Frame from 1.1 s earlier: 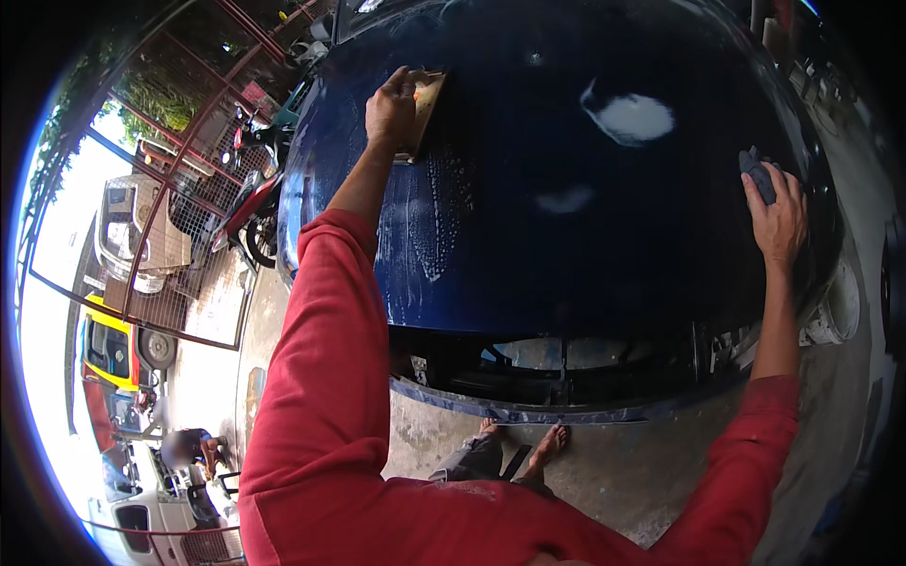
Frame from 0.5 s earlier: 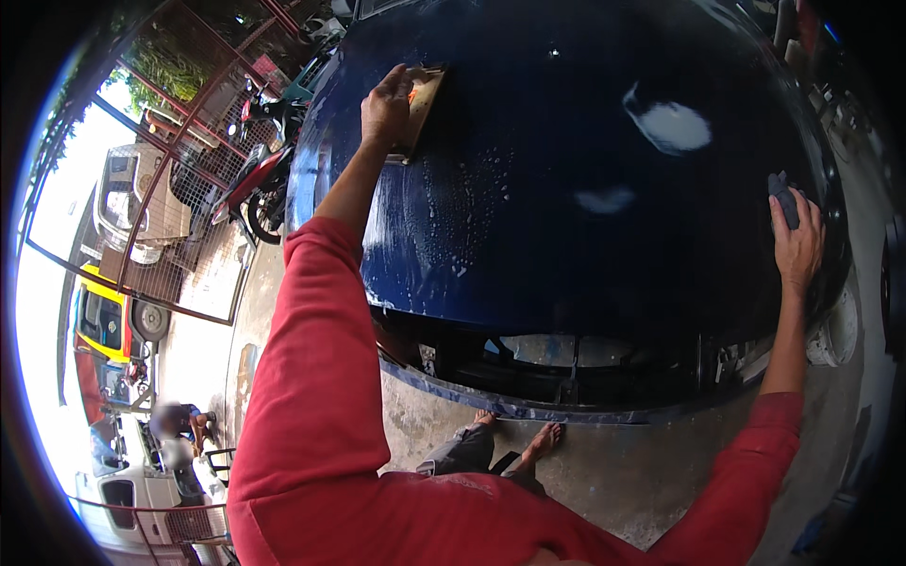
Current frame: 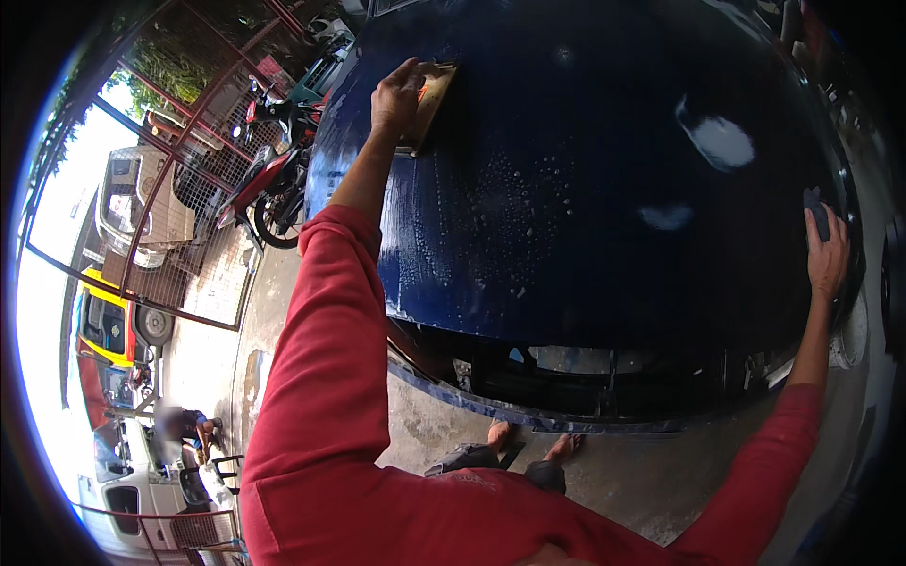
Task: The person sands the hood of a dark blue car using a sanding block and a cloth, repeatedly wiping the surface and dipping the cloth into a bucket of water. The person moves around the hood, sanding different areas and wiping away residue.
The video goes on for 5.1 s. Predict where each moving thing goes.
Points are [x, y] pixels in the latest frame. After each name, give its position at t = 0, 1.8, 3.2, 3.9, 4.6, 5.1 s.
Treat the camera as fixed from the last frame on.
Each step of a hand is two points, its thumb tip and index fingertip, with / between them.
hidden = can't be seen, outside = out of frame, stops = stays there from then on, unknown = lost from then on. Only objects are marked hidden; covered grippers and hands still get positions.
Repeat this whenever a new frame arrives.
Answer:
wooden sanding block with handle: [426, 106] [397, 115] [388, 122] [381, 228] [379, 235] [408, 227]
left hand: [418, 72]/[413, 62] [383, 86]/[382, 78] [380, 95]/[378, 79] [374, 227]/[363, 193] [365, 243]/[358, 207] [376, 231]/[382, 200]

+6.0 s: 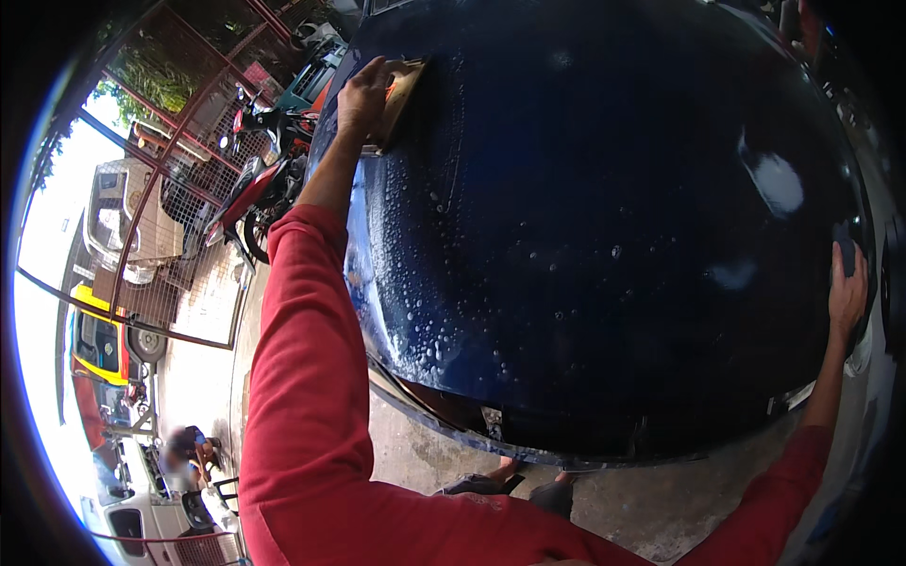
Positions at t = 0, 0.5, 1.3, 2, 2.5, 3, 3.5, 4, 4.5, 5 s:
wooden sanding block with handle: [395, 102] [385, 133] [411, 193] [489, 290] [573, 313] [633, 351] [629, 290] [572, 231] [569, 174] [484, 138]
left hand: [387, 69]/[380, 61] [377, 120]/[371, 96] [400, 185]/[397, 150] [447, 296]/[470, 253] [546, 293]/[565, 248] [614, 335]/[636, 291] [621, 265]/[625, 216] [567, 209]/[562, 166] [563, 133]/[550, 104] [476, 97]/[458, 78]
right hand: [840, 247]/[857, 242] [844, 250]/[862, 245] [839, 246]/[855, 241] [834, 244]/[850, 238] [838, 230]/[855, 222] [835, 230]/[849, 220] [844, 239]/[858, 235] [836, 235]/[847, 224] [843, 240]/[854, 234] [845, 243]/[857, 236]

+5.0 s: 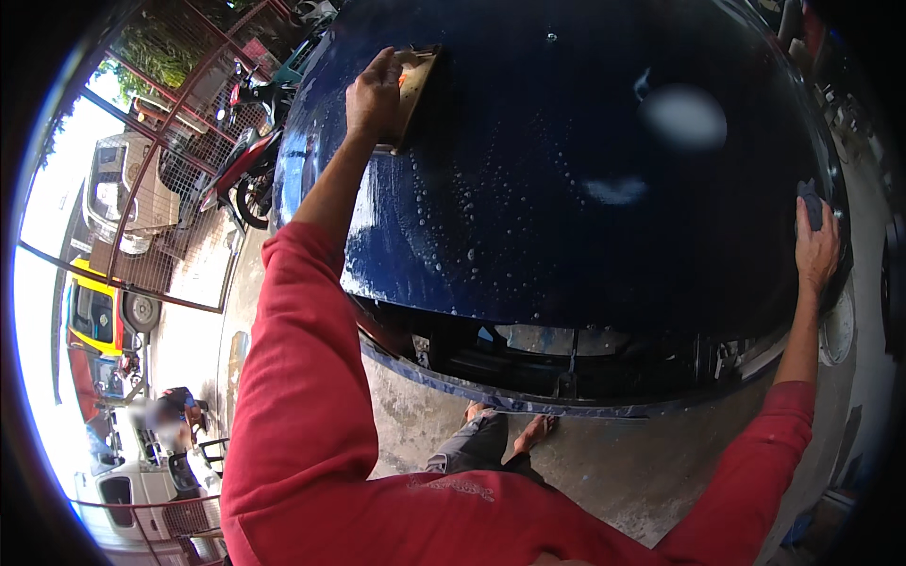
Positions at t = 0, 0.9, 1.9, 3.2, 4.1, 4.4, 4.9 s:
wooden sanding block with handle: [408, 95] [383, 105] [338, 191] [390, 66] [461, 236] [447, 82] [490, 75]
gray cloth: [810, 204] [820, 231] [822, 244] [820, 240] [820, 212] [817, 201] [812, 199]
left hand: [398, 63]/[389, 50] [374, 87]/[376, 64] [316, 188]/[315, 164] [384, 37]/[381, 25] [439, 239]/[442, 196] [436, 49]/[427, 37] [490, 35]/[476, 21]
right hand: [804, 200]/[822, 196] [813, 228]/[838, 236] [815, 240]/[835, 246] [812, 236]/[834, 241] [817, 207]/[833, 205] [813, 199]/[828, 196] [807, 197]/[821, 194]

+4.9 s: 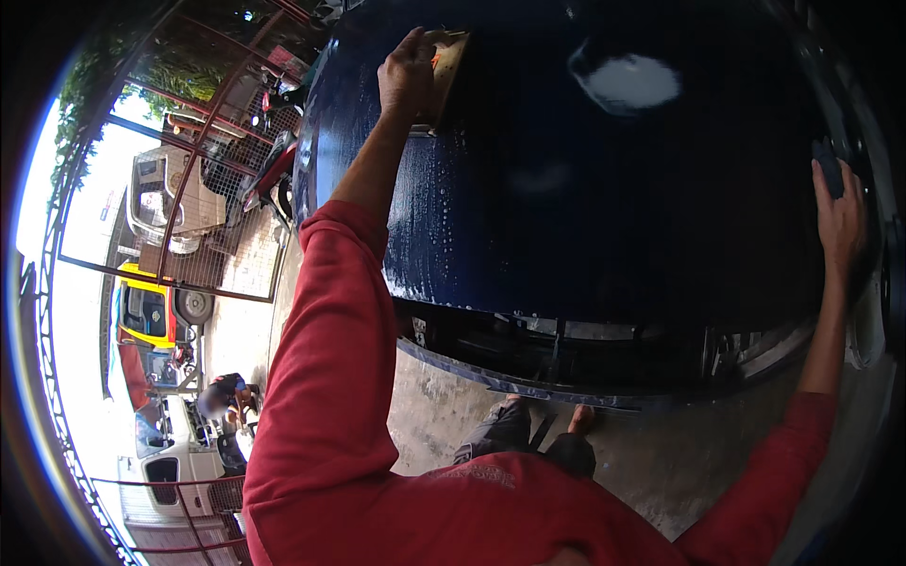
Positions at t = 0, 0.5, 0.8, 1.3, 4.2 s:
wooden sanding block with handle: [440, 78] [461, 70] [433, 238] [413, 194] [299, 140]
gray cloth: [828, 167] [829, 176] [827, 178] [833, 179] [794, 153]
left hand: [428, 43]/[419, 30] [446, 33]/[439, 21] [425, 236]/[402, 198] [422, 198]/[403, 161] [587, 248]/[553, 151]
right hand: [821, 165]/[839, 161] [822, 171]/[839, 165] [821, 173]/[839, 169] [823, 173]/[841, 168] [778, 146]/[807, 152]

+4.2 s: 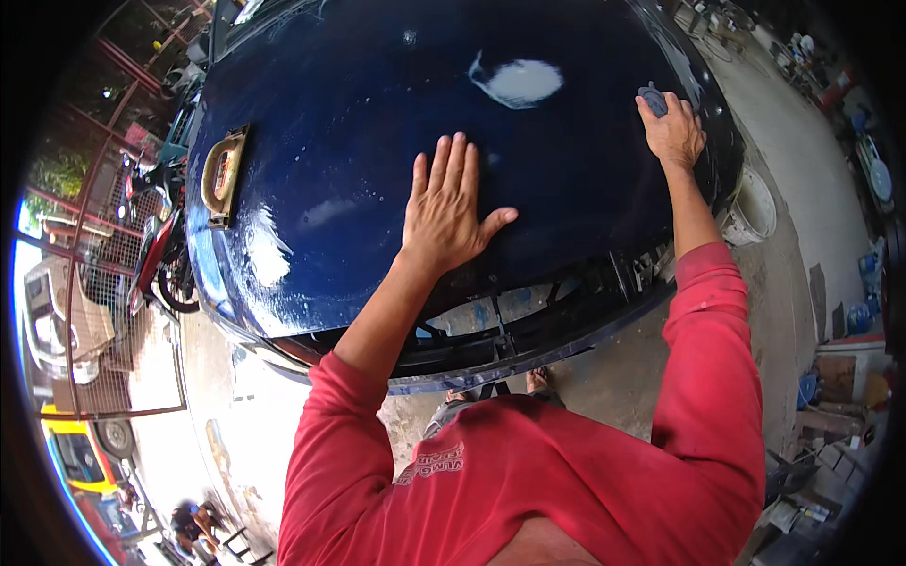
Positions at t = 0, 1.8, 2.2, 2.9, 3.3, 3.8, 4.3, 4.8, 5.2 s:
wooden sanding block with handle: [224, 175] [241, 176] [338, 228] [268, 85] [236, 218] [215, 251] [219, 260] [217, 235] [236, 119]
left hand: [519, 213]/[469, 143] [247, 182]/[234, 176] [343, 234]/[330, 196] [235, 240]/[217, 215] [212, 213]/[204, 194] [211, 209]/[201, 191] [215, 243]/[202, 228] [212, 255]/[202, 240] [213, 257]/[202, 242]
right hand: [639, 99]/[663, 96] [479, 450]/[480, 373] [365, 229]/[350, 181] [264, 81]/[272, 62] [278, 206]/[266, 180] [244, 225]/[229, 202] [246, 234]/[231, 214] [231, 213]/[222, 190] [219, 117]/[227, 98]

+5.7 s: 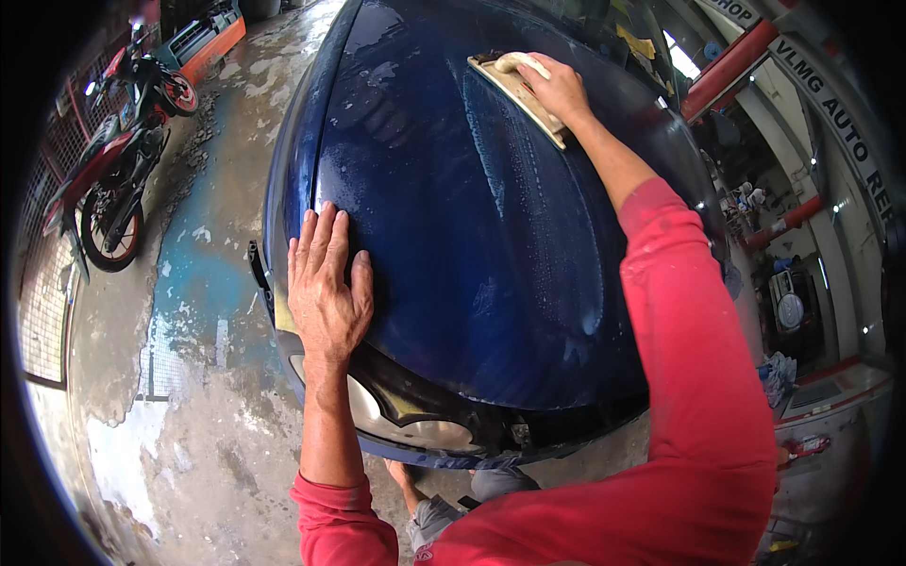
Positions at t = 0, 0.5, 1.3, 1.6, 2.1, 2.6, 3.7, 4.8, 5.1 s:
wooden sanding block with handle: [520, 93] [548, 164] [519, 141] [594, 306] [629, 348] [592, 276] outside [670, 498] hidden
left hand: [356, 253]/[340, 211] [353, 253]/[335, 208] [354, 250]/[335, 209] [354, 250]/[338, 209] [347, 248]/[333, 209] [326, 232]/[303, 215] [602, 319]/[591, 272] [712, 344]/[715, 319] [720, 320]/[720, 298]
right hand: [525, 77]/[534, 63] [555, 144]/[556, 123] [521, 123]/[522, 115] [610, 290]/[616, 265] [636, 333]/[643, 335] [599, 276]/[607, 266] [591, 562]/outside [674, 492]/[670, 501] [670, 494]/[667, 504]

